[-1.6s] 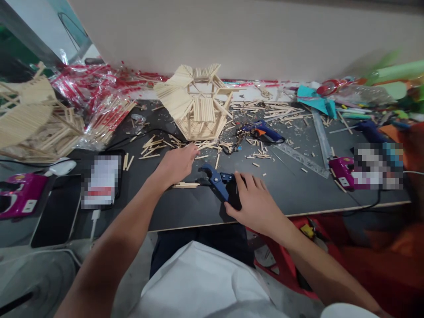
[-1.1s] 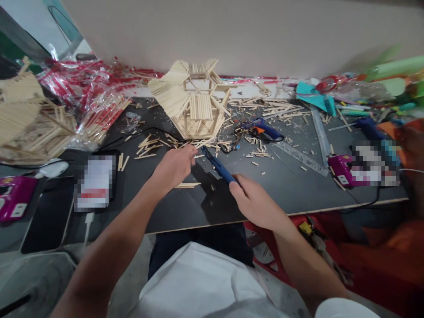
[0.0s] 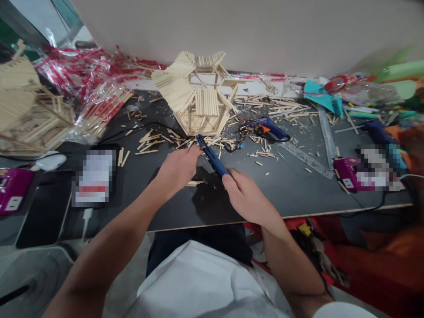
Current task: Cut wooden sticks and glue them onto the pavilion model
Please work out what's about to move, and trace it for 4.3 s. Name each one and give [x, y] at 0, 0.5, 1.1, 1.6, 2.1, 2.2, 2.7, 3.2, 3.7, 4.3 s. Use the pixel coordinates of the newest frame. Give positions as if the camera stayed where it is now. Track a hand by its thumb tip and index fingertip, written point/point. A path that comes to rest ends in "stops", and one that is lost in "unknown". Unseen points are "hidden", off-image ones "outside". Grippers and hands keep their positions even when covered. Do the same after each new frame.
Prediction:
blue pipe cutter: [211, 156] [208, 156] [220, 172] [218, 176] stops
short wooden stick: [201, 154] [199, 155] [195, 156] [199, 154] hidden hidden hidden hidden [194, 144] [199, 146]
left hand: [196, 155]/[196, 157] [194, 156]/[195, 156] [191, 159]/[184, 167] [188, 154]/[182, 157] [188, 154]/[185, 155] [188, 155]/[185, 155] [188, 157]/[186, 156] [189, 156]/[186, 155] [187, 149]/[192, 151] [201, 152]/[200, 150]
right hand: [224, 174]/[225, 186] [216, 170]/[220, 186] [224, 187]/[232, 182] [208, 155]/[205, 144] [196, 131]/[191, 123] [196, 130]/[192, 124] [195, 129]/[192, 127] [200, 126]/[195, 125] [202, 152]/[197, 148] [204, 141]/[206, 142]

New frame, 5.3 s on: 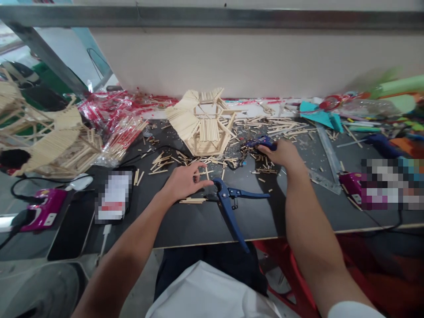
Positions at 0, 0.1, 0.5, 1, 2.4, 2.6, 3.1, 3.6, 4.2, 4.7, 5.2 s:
blue hot glue gun: [277, 135] [278, 135] [284, 130] [317, 77] [218, 102] [219, 101] [221, 97] [222, 95] [222, 93] [228, 87] [241, 82]
short wooden stick: [207, 173] [206, 173] [204, 171] [205, 173] [206, 172] [206, 173] [205, 172] [206, 172] [206, 164] [198, 134] [199, 132]
left hand: [213, 183]/[206, 168] [213, 182]/[206, 167] [210, 179]/[203, 166] [210, 180]/[204, 167] [210, 180]/[205, 169] [210, 180]/[205, 168] [210, 181]/[205, 169] [211, 181]/[206, 168] [211, 174]/[204, 155] [205, 143]/[198, 125] [204, 138]/[200, 125]

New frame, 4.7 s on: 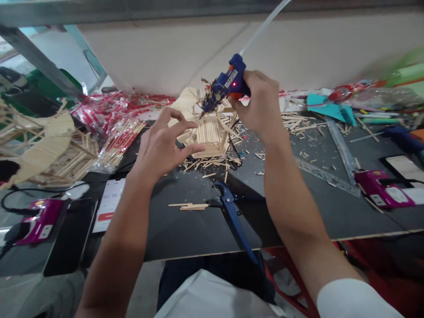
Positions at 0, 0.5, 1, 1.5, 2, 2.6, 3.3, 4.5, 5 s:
blue hot glue gun: [229, 81] [242, 74] [242, 75] [242, 77] [242, 79] [263, 82] hidden [279, 140] [279, 140]
right hand: [228, 98]/[228, 88] [243, 94]/[240, 87] [243, 96]/[244, 89] [241, 97]/[240, 91] [242, 97]/[240, 93] [256, 103]/[271, 99] unknown

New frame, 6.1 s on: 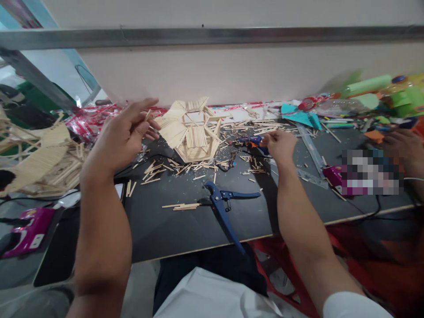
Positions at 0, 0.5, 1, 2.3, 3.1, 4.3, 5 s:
short wooden stick: [148, 116] [163, 119] [179, 122] [184, 127] [185, 139] stops
left hand: [154, 124]/[160, 100] [167, 133]/[171, 131] [188, 133]/[182, 118] [173, 141]/[176, 139] [185, 148]/[184, 145] [188, 150]/[187, 155] [189, 153]/[187, 154]
right hand: [264, 138]/[263, 137] [272, 118]/[267, 124] [192, 159]/[177, 112] [197, 132]/[192, 133] [188, 133]/[186, 134] [186, 134]/[185, 134] [185, 135]/[184, 134]

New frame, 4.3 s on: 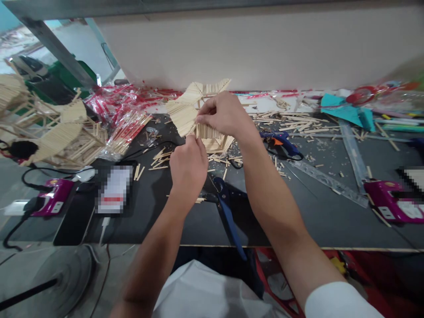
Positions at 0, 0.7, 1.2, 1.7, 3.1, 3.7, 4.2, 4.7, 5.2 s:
blue pipe cutter: [224, 191] [224, 191] [224, 191] [224, 191] [224, 191] [228, 197] [228, 182] [222, 177] [219, 177]
short wooden stick: [193, 128] [194, 127] [193, 126] [209, 155] [213, 166] [208, 171] [211, 170] [212, 170] hidden
left hand: [198, 140]/[196, 145] [199, 143]/[197, 144] [197, 141]/[196, 148] [202, 165]/[204, 169] [208, 170]/[214, 165] [203, 168]/[209, 163] [204, 171]/[211, 167] [208, 174]/[210, 174] [207, 173]/[208, 172]
right hand: [197, 121]/[197, 121] [196, 122]/[196, 121] [195, 117]/[199, 122] [214, 161]/[215, 164] [218, 161]/[220, 172] [228, 219]/[243, 190] [234, 200]/[232, 206] [227, 196]/[227, 207] [225, 194]/[225, 206]

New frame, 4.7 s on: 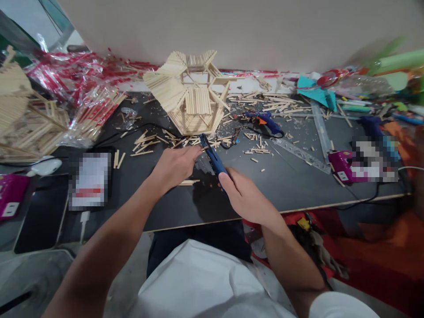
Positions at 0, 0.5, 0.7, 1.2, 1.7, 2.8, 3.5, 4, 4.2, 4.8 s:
blue pipe cutter: [213, 156] [210, 156] [210, 156] [208, 155] [215, 171] [212, 180] stops
blue hot glue gun: [265, 119] [265, 119] [265, 119] [265, 119] [265, 119] [265, 119] [266, 118] [267, 118] [304, 89] [227, 33]
short wooden stick: [202, 151] hidden hidden hidden [188, 163] [202, 155] hidden hidden hidden hidden
left hand: [198, 154]/[199, 155] [197, 153]/[198, 154] [196, 154]/[198, 153] [194, 153]/[195, 154] [184, 166]/[184, 168] [200, 162]/[199, 158] [220, 123]/[218, 100] [172, 94]/[164, 76] [172, 104]/[166, 86] [170, 106]/[166, 90]
right hand: [220, 173]/[219, 185] [218, 172]/[218, 184] [218, 171]/[218, 184] [213, 171]/[215, 186] [220, 186]/[228, 187] [245, 144]/[244, 147] [248, 112]/[245, 119] [269, 130]/[269, 122] [287, 110]/[290, 101] [227, 65]/[234, 53]

